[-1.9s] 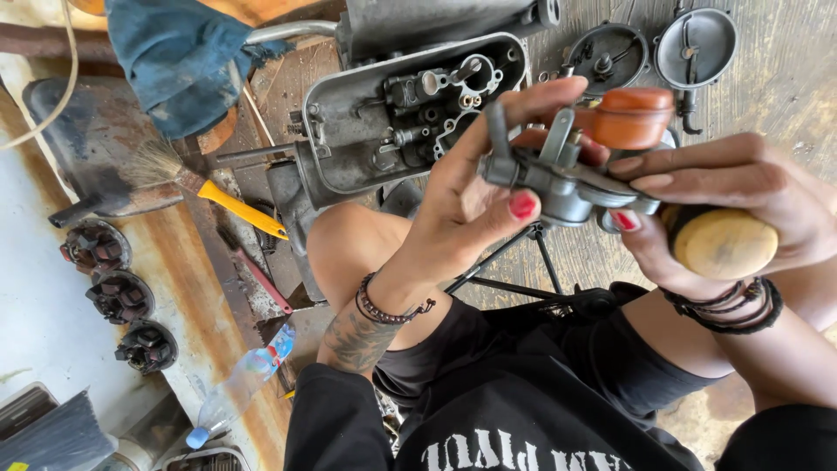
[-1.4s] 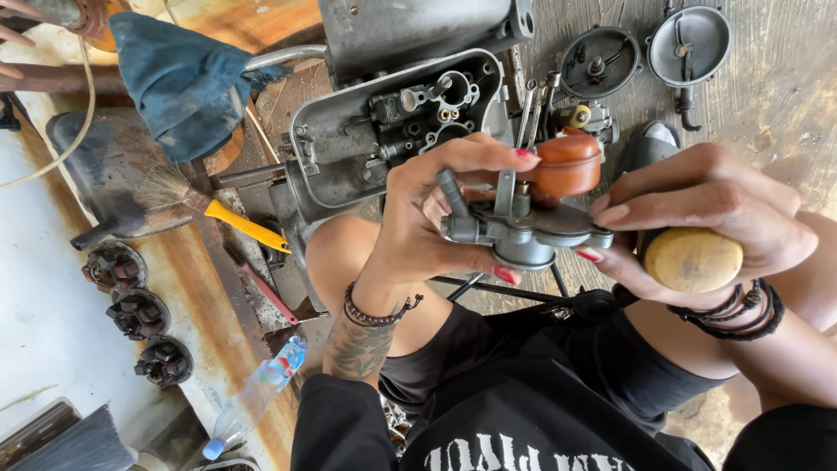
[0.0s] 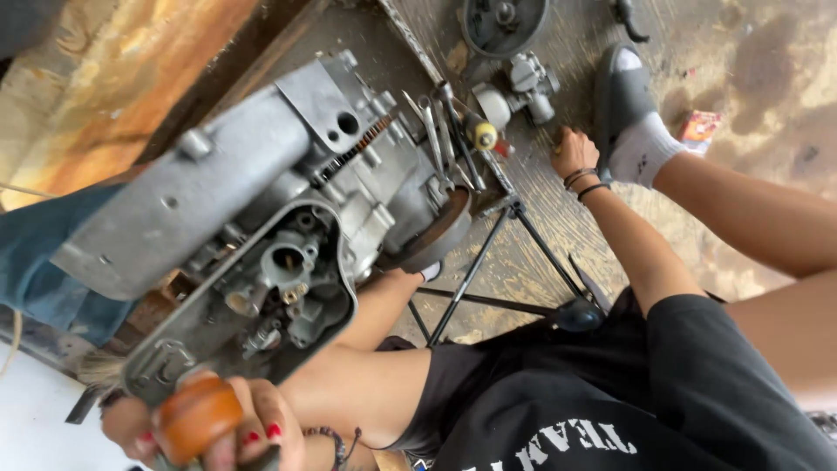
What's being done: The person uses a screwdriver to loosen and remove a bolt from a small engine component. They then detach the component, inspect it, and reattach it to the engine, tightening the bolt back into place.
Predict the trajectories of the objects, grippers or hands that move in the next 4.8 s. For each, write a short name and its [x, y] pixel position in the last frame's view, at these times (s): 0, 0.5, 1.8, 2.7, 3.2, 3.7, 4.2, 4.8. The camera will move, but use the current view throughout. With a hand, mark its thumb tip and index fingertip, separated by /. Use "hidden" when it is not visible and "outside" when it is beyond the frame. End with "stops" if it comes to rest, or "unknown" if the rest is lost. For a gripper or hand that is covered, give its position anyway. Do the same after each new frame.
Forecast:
gray carburetor cover with orange float: [209, 438] [260, 433] outside [269, 319] [302, 321] [356, 447] [330, 420] [283, 332]
yellow and black screwdriver: [565, 139] [568, 139] outside [405, 319] [450, 307] outside [466, 448] [399, 281]
left hand: [148, 439]/[206, 453] outside/[256, 404] outside [180, 468]/[168, 285] outside/[226, 325] outside outside [271, 376]/[244, 343]
right hand: [559, 149]/[564, 139] [547, 129]/[549, 124] outside [306, 282]/[331, 276] [347, 281]/[367, 270] outside/[393, 445] [395, 420]/[404, 414] [293, 294]/[312, 278]

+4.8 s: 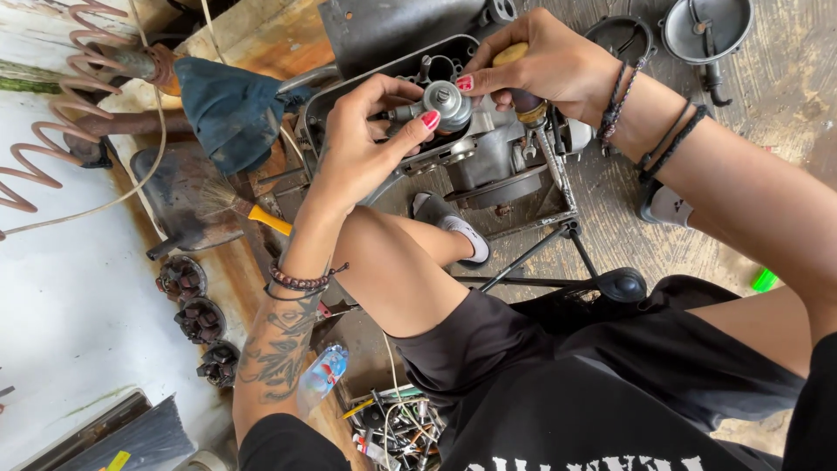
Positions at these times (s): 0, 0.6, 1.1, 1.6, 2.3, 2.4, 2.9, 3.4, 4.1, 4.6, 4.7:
gray carburetor cover with orange float: [441, 109] [441, 121] [435, 125] [431, 129] [435, 125] [437, 124] [447, 120] [455, 107] [458, 100] [447, 113] [444, 114]
yellow and black screwdriver: [528, 105] [511, 78] [483, 72] [462, 78] [460, 75] [459, 77] [553, 59] [611, 67] [629, 4] [549, 28] [545, 43]
left hand: [431, 119]/[421, 97] [436, 136]/[422, 124] [432, 142]/[416, 129] [424, 145]/[419, 130] [434, 136]/[425, 120] [433, 137]/[423, 117] [436, 135]/[423, 115] [467, 125]/[430, 76] [464, 116]/[445, 86] [454, 116]/[441, 104] [453, 118]/[438, 107]
right hand: [455, 89]/[470, 87] [452, 98]/[462, 92] [445, 104]/[455, 91] [443, 104]/[454, 95] [459, 90]/[450, 96] [463, 88]/[452, 96] [471, 90]/[469, 96] [558, 16]/[573, 28] outside [626, 19]/outside [612, 33]/[636, 42]

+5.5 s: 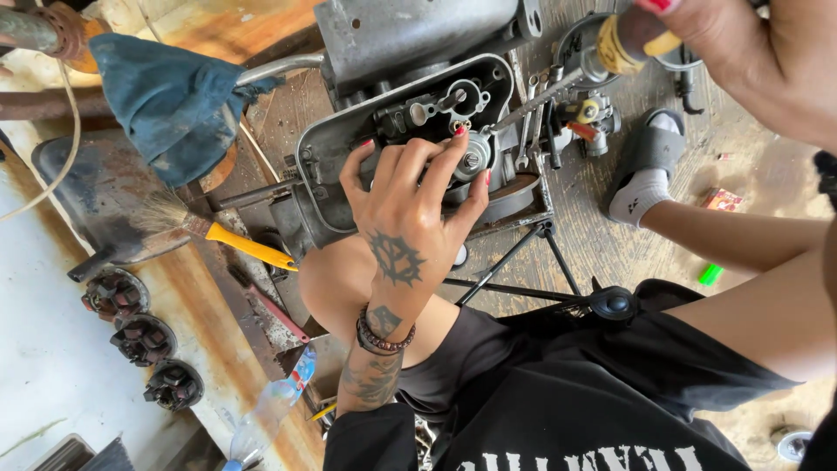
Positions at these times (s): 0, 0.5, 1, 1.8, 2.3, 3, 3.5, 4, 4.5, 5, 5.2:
yellow and black screwdriver: [620, 47] [608, 118] [613, 72] [650, 63] [620, 78] [633, 71] [610, 86] [630, 77] [630, 71] [632, 66] [629, 35]
left hand: [481, 160]/[467, 142] [484, 159]/[468, 137] [481, 161]/[466, 143] [482, 160]/[467, 137] [482, 159]/[466, 134] [482, 153]/[465, 132] [484, 154]/[462, 134] [483, 155]/[463, 136] [490, 155]/[466, 131] [493, 157]/[471, 127] [497, 161]/[472, 125]
right hand: outside [604, 150]/[591, 62] [605, 64]/outside [592, 87]/outside [626, 100]/outside [570, 111]/outside [596, 125]/outside [608, 109]/outside [601, 119]/[621, 88] [592, 83]/[620, 71] [578, 35]/[602, 23]

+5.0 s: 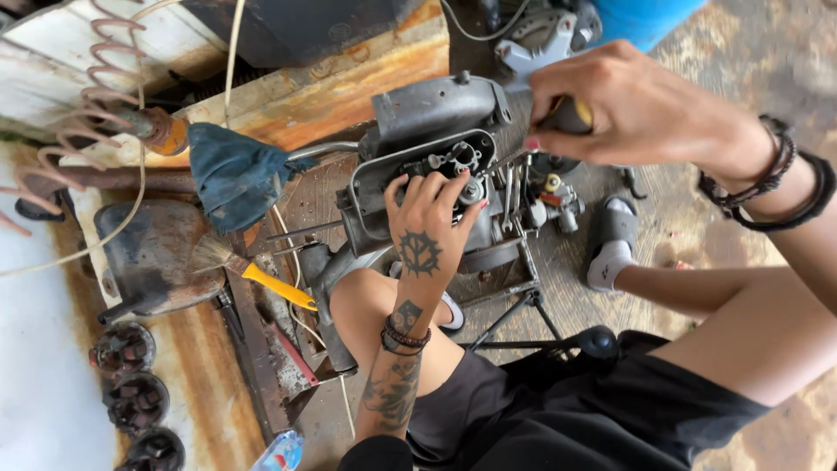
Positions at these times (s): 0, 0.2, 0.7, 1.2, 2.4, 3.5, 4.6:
yellow and black screwdriver: [556, 120] [550, 105] [534, 104] [547, 119] [540, 119] [458, 91] [484, 135]
left hand: [483, 195]/[467, 174] [486, 198]/[468, 173] [519, 141]/[512, 129] [531, 150]/[519, 146] [529, 147]/[508, 149] [449, 115]/[468, 115] [477, 212]/[452, 162]
right hand: [536, 131]/[550, 124] [524, 106]/[536, 100] [568, 86]/[526, 61] [551, 93]/[534, 80] [539, 86]/[545, 86] [485, 178]/[483, 157] [487, 175]/[489, 167]

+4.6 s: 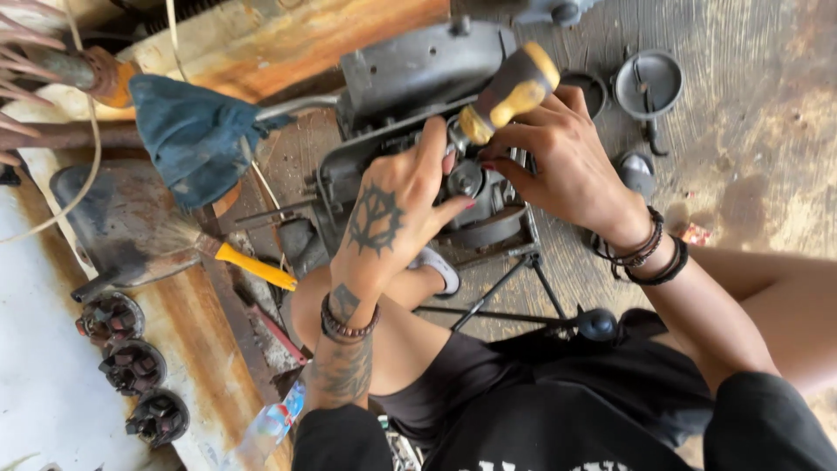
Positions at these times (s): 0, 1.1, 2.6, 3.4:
yellow and black screwdriver: [484, 115] [411, 166] [378, 150] [384, 135]
left hand: [471, 208]/[443, 152] [459, 216]/[391, 187] [448, 187]/[424, 172] [459, 182]/[433, 168]
right hand: [486, 162]/[489, 154] [483, 149]/[477, 148] [502, 125]/[496, 126] [499, 122]/[494, 129]

